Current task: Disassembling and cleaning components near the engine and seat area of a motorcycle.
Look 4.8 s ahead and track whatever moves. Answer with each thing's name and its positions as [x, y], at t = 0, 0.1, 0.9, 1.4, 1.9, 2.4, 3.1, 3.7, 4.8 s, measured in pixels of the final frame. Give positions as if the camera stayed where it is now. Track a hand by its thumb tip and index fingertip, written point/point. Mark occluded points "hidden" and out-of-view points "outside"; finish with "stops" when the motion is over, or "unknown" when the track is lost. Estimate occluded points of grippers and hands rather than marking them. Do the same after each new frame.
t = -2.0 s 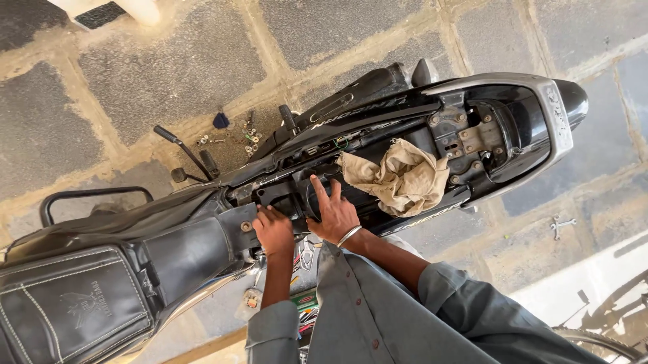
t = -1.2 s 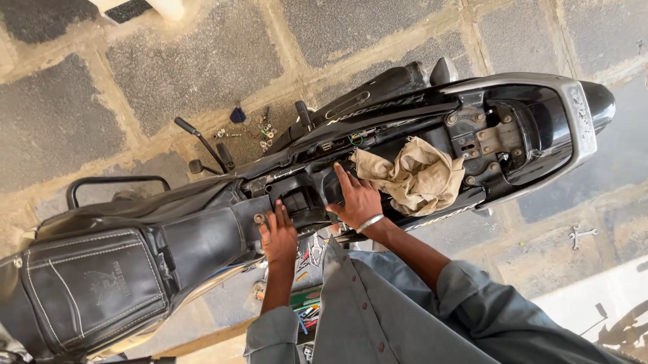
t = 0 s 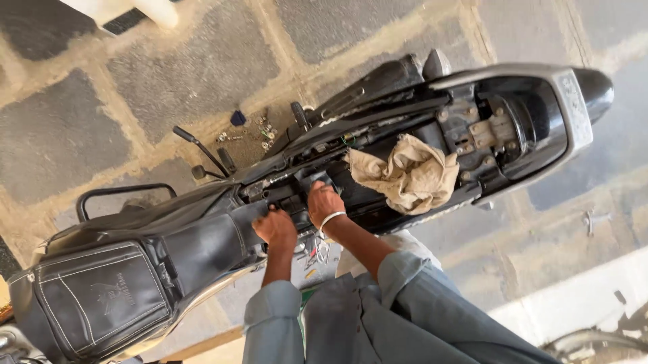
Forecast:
black plastic air filter cover: [304, 193] [302, 193] [299, 197] [295, 195] [290, 200] [292, 201] [292, 204] [300, 208] [303, 203]
left hand: [283, 212]/[277, 219] [289, 222]/[277, 203] [289, 222]/[269, 198] [297, 211]/[260, 199] [317, 239]/[290, 229] [319, 233]/[285, 230] [314, 217]/[284, 229] [319, 242]/[292, 235] [290, 229]/[272, 238]
right hand: [314, 202]/[324, 185] [311, 204]/[323, 192] [299, 218]/[315, 214] [299, 213]/[314, 185] [307, 209]/[294, 176] [310, 209]/[298, 177] [298, 224]/[289, 212] [311, 227]/[293, 228] [304, 200]/[310, 166]

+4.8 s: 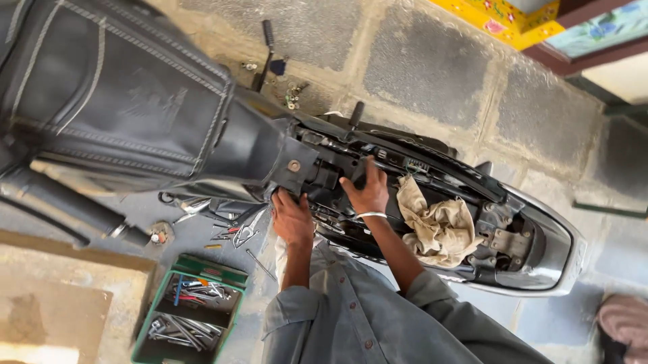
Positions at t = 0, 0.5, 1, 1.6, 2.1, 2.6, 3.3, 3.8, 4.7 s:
black plastic air filter cover: [339, 180] [329, 179] [339, 181] [327, 174] [325, 177] stops
left hand: [306, 192]/[282, 187] [311, 199]/[290, 195] [351, 206]/[338, 192] [341, 206]/[330, 196] [341, 214]/[332, 196] [335, 205]/[309, 197] [328, 205]/[315, 194] [325, 210]/[303, 197] [317, 201]/[307, 203]
right hand: [342, 178]/[371, 155] [333, 183]/[357, 165] [343, 197]/[365, 170] [327, 183]/[348, 172] [328, 183]/[344, 168] [326, 189]/[343, 171] [324, 193]/[337, 193] [324, 197]/[339, 199] [326, 203]/[339, 199]

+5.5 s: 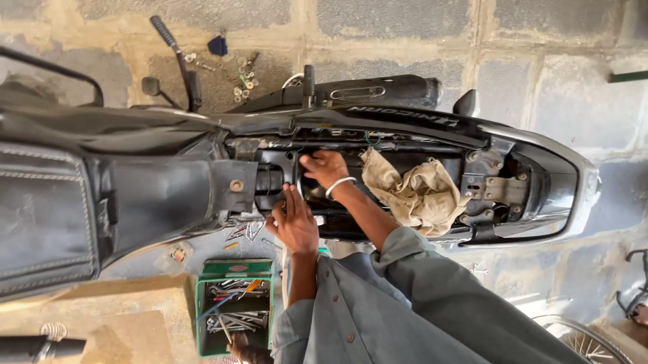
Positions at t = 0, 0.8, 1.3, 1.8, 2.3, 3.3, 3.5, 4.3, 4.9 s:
black plastic air filter cover: [280, 172] [276, 174] [278, 175] [277, 175] [282, 166] [285, 174] [282, 180] [284, 190] [257, 204]
left hand: [304, 202]/[292, 184] [301, 198]/[290, 197] [300, 199]/[293, 192] [307, 201]/[287, 192] [310, 210]/[315, 164] [308, 191]/[293, 193] [305, 194]/[292, 198] [285, 206]/[280, 209] [248, 215]/[243, 215]
right hand: [301, 156]/[305, 161] [287, 185]/[301, 167] [290, 184]/[307, 163] [357, 238]/[358, 229] [425, 271]/[424, 264] [435, 286]/[435, 278] [440, 286]/[440, 277] [454, 280]/[452, 271] [461, 285]/[460, 276]

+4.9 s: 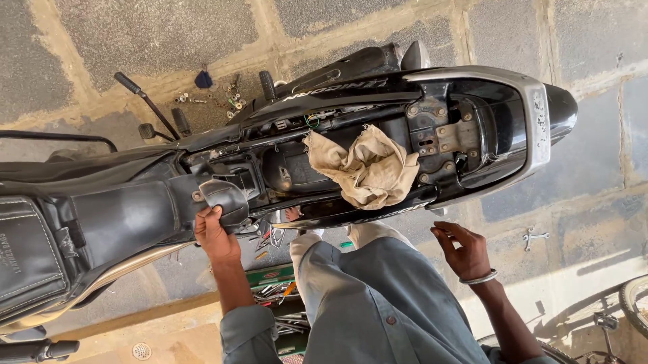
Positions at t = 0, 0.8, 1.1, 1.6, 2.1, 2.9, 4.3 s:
black plastic air filter cover: [223, 198] [247, 175] [250, 174] [247, 183] [250, 187] [246, 187] [242, 187]
left hand: [216, 208]/[212, 210] [256, 183]/[247, 171] [256, 181]/[249, 170] [248, 193]/[238, 182] [255, 199]/[245, 187] [246, 193]/[258, 211] [225, 216]/[213, 211]
right hand: [435, 232]/[435, 224] [430, 232]/[429, 225] [425, 231]/[425, 223] [423, 229]/[422, 220] [395, 215]/[396, 207] [240, 168]/[235, 156] [248, 178]/[243, 152]

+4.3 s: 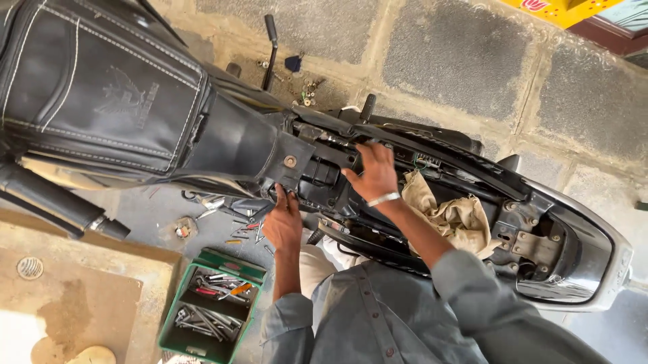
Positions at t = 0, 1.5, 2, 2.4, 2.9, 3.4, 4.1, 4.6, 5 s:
black plastic air filter cover: [329, 177] [343, 178] [344, 178] [348, 183] [350, 195] [349, 178] [378, 219] [354, 198] [343, 192]
left hand: [293, 193]/[279, 182] [343, 214]/[344, 190] [354, 202]/[343, 188] [352, 209]/[345, 194] [350, 224]/[343, 205] [361, 206]/[343, 181] [347, 213]/[356, 205] [336, 218]/[334, 204] [335, 209]/[332, 201]
right hand: [345, 173]/[358, 149] [353, 203]/[364, 201] [354, 205]/[362, 204] [358, 212]/[362, 213] [361, 230]/[368, 231] [368, 198]/[375, 196] [443, 263]/[439, 258] [393, 215]/[393, 217] [380, 208]/[378, 204]

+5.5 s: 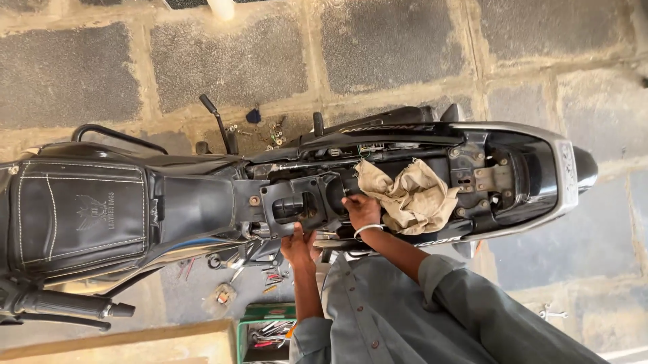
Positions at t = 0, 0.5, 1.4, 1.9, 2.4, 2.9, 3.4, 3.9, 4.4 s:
black plastic air filter cover: [304, 204] [314, 197] [312, 191] [309, 183] [313, 184] [309, 195] [313, 191] [306, 193] [303, 199]
left hand: [296, 222]/[296, 224] [287, 225]/[283, 221] [279, 219]/[277, 218] [317, 226]/[303, 208] [315, 239]/[307, 223] [309, 234]/[308, 227] [313, 223]/[290, 201] [302, 213]/[288, 202] [296, 216]/[292, 212]
right hand: [340, 199]/[346, 204] [355, 196]/[359, 196] [354, 198]/[358, 199] [340, 186]/[345, 188] [341, 191]/[342, 191] [337, 206]/[345, 200] [342, 197]/[348, 192] [302, 186]/[289, 178] [290, 190]/[282, 182]

